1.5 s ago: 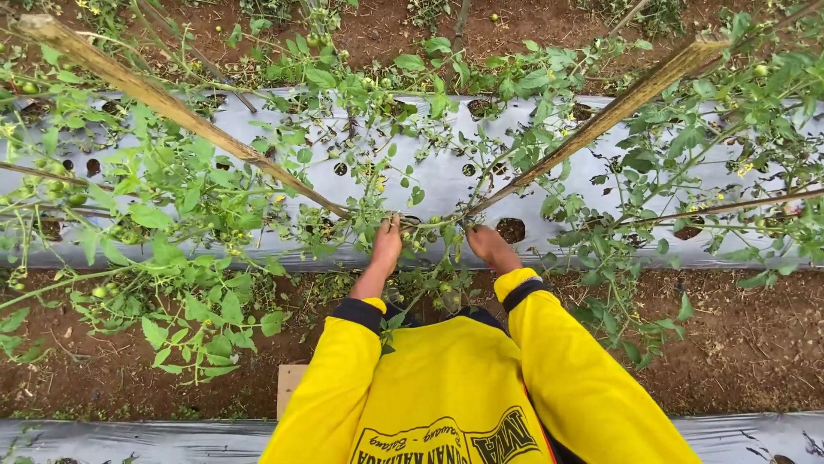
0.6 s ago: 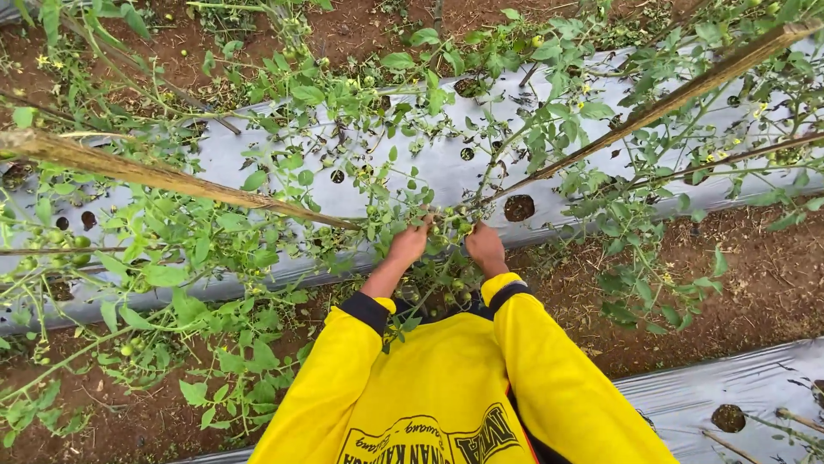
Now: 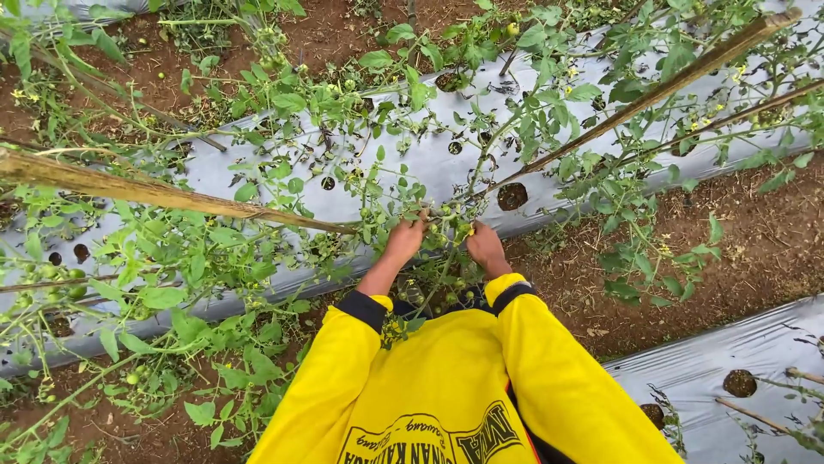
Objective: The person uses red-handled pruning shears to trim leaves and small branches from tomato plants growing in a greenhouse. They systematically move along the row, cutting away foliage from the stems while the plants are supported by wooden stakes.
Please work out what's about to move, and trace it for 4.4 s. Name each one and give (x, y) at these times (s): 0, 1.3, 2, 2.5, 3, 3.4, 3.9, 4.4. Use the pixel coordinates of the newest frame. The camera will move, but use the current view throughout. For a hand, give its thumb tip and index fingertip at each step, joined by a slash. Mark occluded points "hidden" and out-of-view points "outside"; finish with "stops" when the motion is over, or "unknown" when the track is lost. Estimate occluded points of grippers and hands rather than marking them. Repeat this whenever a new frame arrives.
red-handled pruning shears: (470, 229) (436, 221) (435, 225) (444, 228) (435, 225) (432, 228) (446, 220) (435, 214)
leafy tomato plant stem: (431, 219) (404, 202) (404, 205) (411, 207) (408, 203) (412, 201) (413, 197) (410, 190)
left hand: (420, 219)/(414, 221) (390, 192)/(389, 198) (392, 201)/(398, 204) (392, 198)/(399, 203) (396, 197)/(403, 201) (399, 195)/(404, 199) (394, 189)/(394, 193) (394, 183)/(400, 187)
right hand: (469, 238)/(468, 232) (432, 231)/(432, 232) (425, 238)/(427, 234) (426, 233)/(429, 233) (424, 235)/(424, 233) (420, 235)/(420, 226) (438, 219)/(441, 211) (426, 219)/(432, 212)

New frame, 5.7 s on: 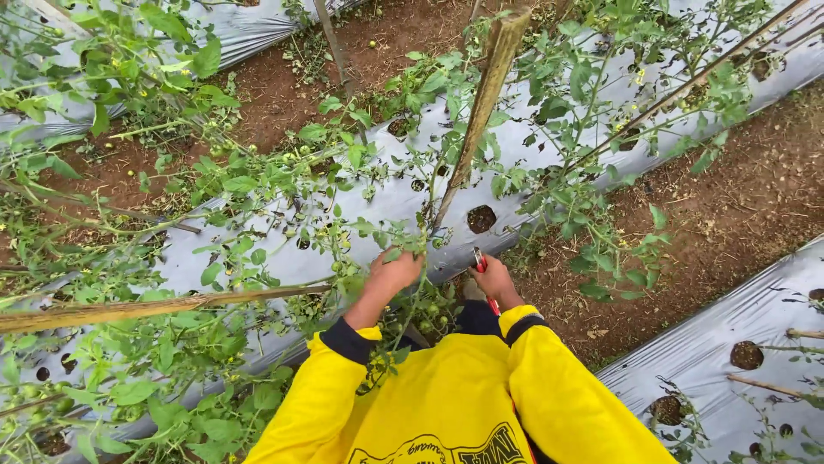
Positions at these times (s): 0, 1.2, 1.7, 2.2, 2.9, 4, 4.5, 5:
red-handled pruning shears: (484, 271) (568, 203) (560, 196) (563, 191) hidden hidden (582, 196) (535, 181)
leafy tomato plant stem: (406, 241) (478, 144) (482, 150) (505, 160) (504, 164) (493, 174) stops
left hand: (421, 250)/(407, 270) (477, 183)/(483, 159) (486, 171)/(486, 170) (499, 180)/(502, 178) (494, 183)/(500, 174) (494, 190)/(502, 183) (489, 193)/(496, 186) (503, 212)/(510, 205)
right hand: (465, 270)/(473, 266) (550, 193)/(546, 190) (553, 172)/(546, 171) (546, 166)/(552, 192) (542, 165)/(544, 189) (528, 187)/(517, 193) (554, 162)/(545, 170) (508, 174)/(501, 159)

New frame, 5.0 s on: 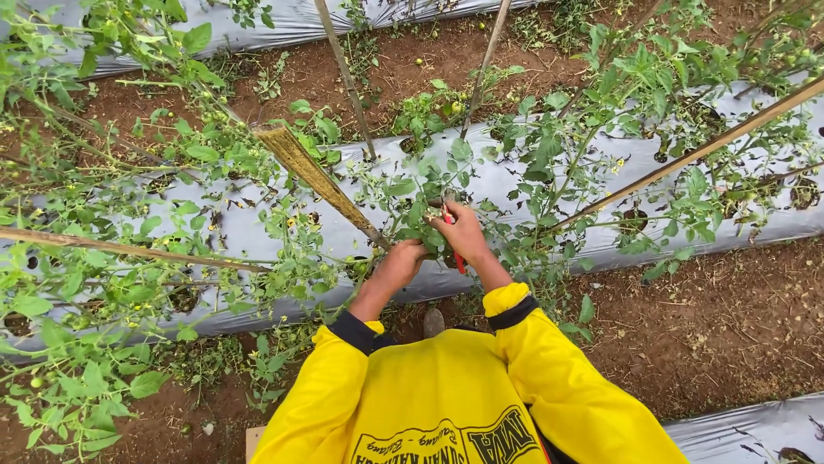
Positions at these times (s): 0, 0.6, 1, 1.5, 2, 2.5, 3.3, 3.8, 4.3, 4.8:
red-handled pruning shears: (453, 235) (448, 241) hidden hidden hidden (471, 250) hidden hidden hidden (484, 260)
leafy tomato plant stem: (422, 214) (430, 211) (441, 214) (443, 214) (441, 219) (439, 219) (435, 220) (431, 219) (435, 224) (439, 221)
left hand: (427, 254)/(437, 250) (425, 217)/(419, 205) (430, 217)/(422, 235) (436, 232)/(437, 232) (430, 233)/(439, 226) (424, 236)/(432, 232) (422, 230)/(423, 221) (424, 225)/(416, 221) (428, 232)/(422, 227) (433, 232)/(430, 231)
right hand: (428, 219)/(429, 203) (433, 239)/(434, 232) (461, 218)/(456, 221) (461, 217)/(453, 231) (456, 227)/(459, 236) (468, 227)/(461, 253) (480, 217)/(480, 222) (477, 227)/(477, 228) (471, 226)/(473, 240) (473, 221)/(468, 237)

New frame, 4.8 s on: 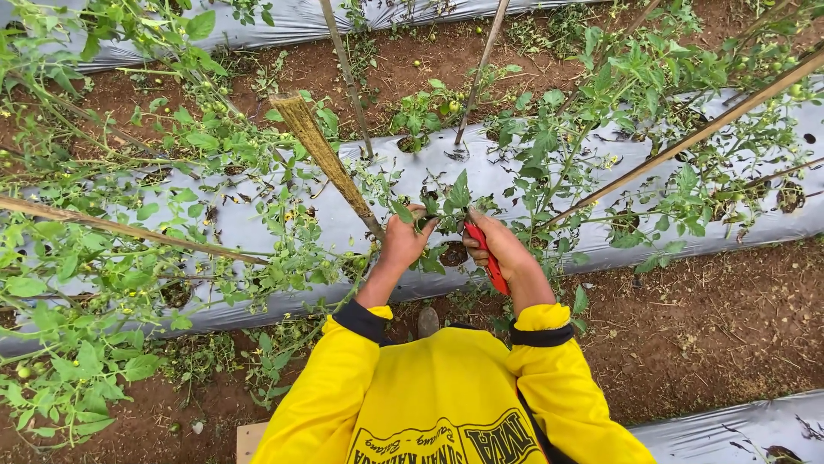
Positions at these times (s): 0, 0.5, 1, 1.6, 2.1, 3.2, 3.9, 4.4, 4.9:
red-handled pruning shears: (482, 247) (483, 245) (481, 242) (483, 251) (483, 255) (494, 239) (476, 252) (484, 245) (475, 230)
right hand: (471, 209)/(466, 225) (468, 205)/(466, 222) (471, 208)/(469, 220) (470, 217)/(463, 230) (468, 216)/(466, 234) (483, 203)/(474, 221) (464, 212)/(451, 226) (471, 207)/(465, 226) (457, 222)/(465, 224)

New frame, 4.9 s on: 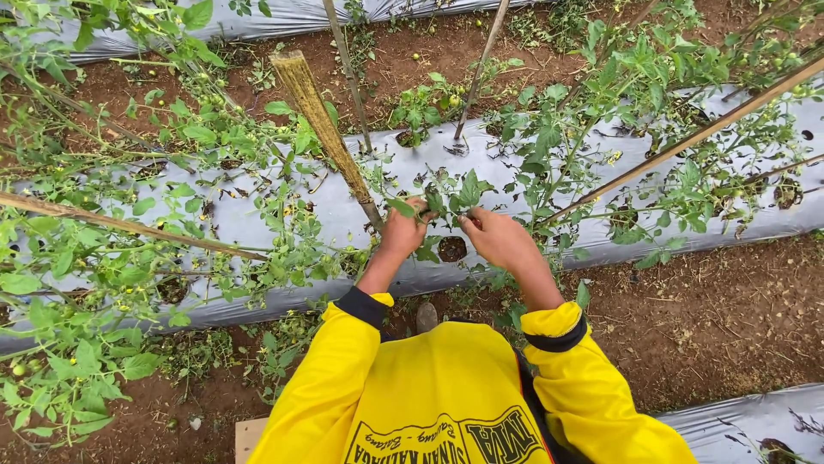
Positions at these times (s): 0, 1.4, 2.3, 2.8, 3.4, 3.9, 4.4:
red-handled pruning shears: (476, 227) (523, 231) hidden hidden (493, 242) hidden hidden
right hand: (458, 219)/(467, 221) (463, 219)/(471, 218) (451, 218)/(463, 228) (478, 224)/(477, 227) (455, 215)/(474, 235) (461, 223)/(455, 227) (442, 218)/(441, 221)

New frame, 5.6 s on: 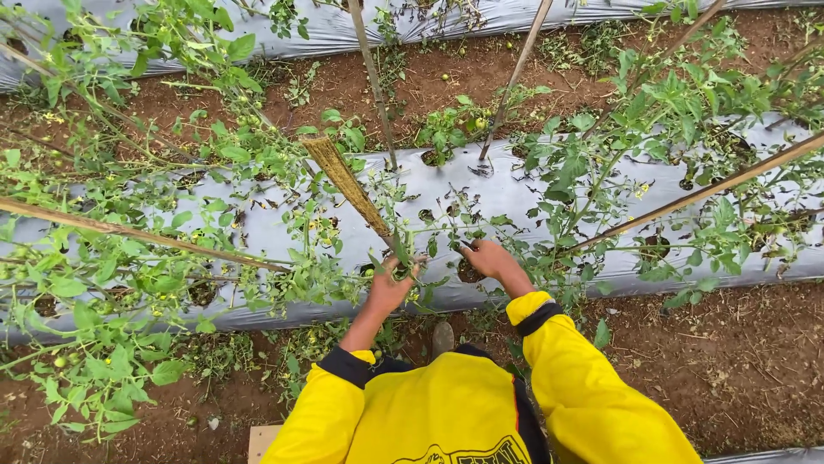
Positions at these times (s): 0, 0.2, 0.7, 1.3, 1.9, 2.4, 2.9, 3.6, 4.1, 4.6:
right hand: (461, 247)/(471, 248) (455, 236)/(468, 240) (441, 224)/(459, 235) (453, 237)/(470, 253) (446, 232)/(466, 242) (442, 225)/(465, 240) (438, 252)/(455, 254) (426, 228)/(435, 235) (436, 228)/(448, 227) (439, 221)/(454, 223)

